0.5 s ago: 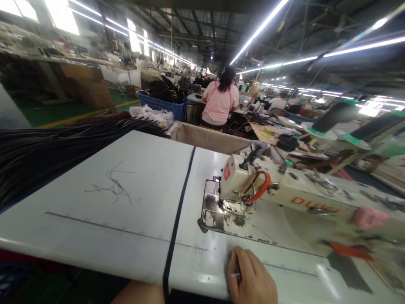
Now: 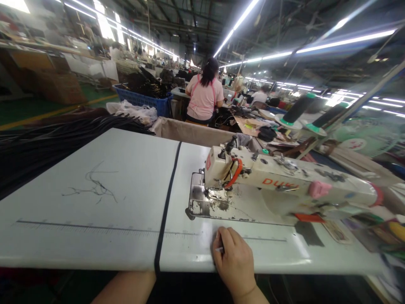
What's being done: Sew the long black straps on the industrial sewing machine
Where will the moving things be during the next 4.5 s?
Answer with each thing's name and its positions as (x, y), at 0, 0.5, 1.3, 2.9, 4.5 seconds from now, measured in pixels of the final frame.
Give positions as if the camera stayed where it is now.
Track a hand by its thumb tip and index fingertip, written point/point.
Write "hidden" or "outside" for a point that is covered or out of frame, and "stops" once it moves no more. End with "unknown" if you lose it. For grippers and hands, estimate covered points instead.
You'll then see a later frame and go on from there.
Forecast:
pink thread snips: (220, 249) (224, 251) (233, 255) hidden hidden
right hand: (220, 235)/(216, 236) (218, 200)/(216, 194) (232, 245)/(222, 242) unknown

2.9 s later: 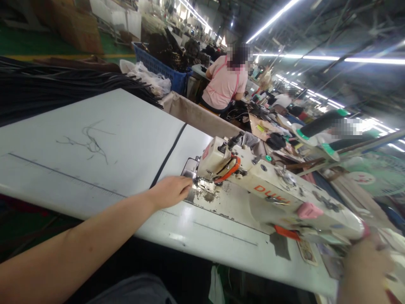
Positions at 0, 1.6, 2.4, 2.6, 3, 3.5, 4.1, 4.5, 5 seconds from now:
pink thread snips: hidden hidden (201, 204) (193, 200) hidden hidden hidden hidden (208, 206)
left hand: (188, 189)/(188, 192) (185, 199)/(189, 201) (182, 188)/(184, 198) (178, 183)/(182, 192) (177, 182)/(181, 190) (176, 181)/(181, 186) (194, 177)/(193, 177) (190, 175)/(189, 178) (188, 166)/(187, 172)

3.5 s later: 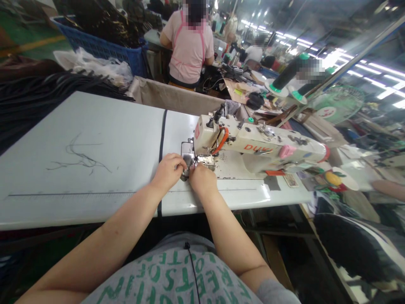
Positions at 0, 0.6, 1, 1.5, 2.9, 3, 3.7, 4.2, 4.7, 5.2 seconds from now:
pink thread snips: hidden hidden hidden (212, 176) (213, 160) (213, 160) (213, 160) (217, 160) (217, 169) (229, 171)
left hand: (179, 166)/(185, 168) (192, 158)/(192, 157) (188, 157)/(189, 160) (184, 150)/(185, 156) (180, 148)/(181, 150) (181, 148)/(183, 150) (188, 160)/(190, 161) (187, 158)/(187, 161) (186, 157)/(186, 159) (183, 157)/(183, 158)
right hand: (193, 167)/(198, 168) (192, 168)/(196, 168) (197, 174)/(198, 176) (213, 177)/(209, 174) (208, 159)/(209, 162) (207, 158)/(209, 161) (205, 160)/(208, 162) (212, 160)/(216, 165) (216, 166)/(218, 170) (227, 169)/(230, 168)

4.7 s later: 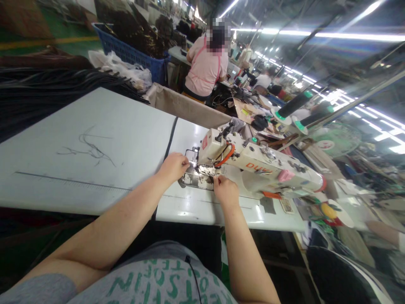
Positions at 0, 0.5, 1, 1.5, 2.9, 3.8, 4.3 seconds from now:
long black strap: (166, 155) (166, 155) (166, 155) (179, 177) (199, 175) (200, 180) (199, 183)
pink thread snips: (216, 181) (227, 185) (231, 184) stops
left hand: (188, 164)/(188, 166) (185, 164)/(185, 165) (184, 160)/(185, 161) (182, 155)/(183, 156) (191, 170)/(194, 164) (192, 169)/(194, 164) (194, 172)/(193, 163)
right hand: (216, 178)/(217, 182) (225, 183)/(228, 182) (164, 222)/(151, 214) (180, 210)/(175, 203) (189, 208)/(190, 195) (198, 218)/(190, 211) (193, 197)/(194, 190)

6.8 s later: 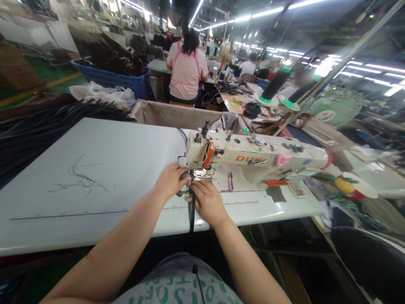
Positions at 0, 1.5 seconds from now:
left hand: (188, 176)/(188, 170) (175, 168)/(175, 171)

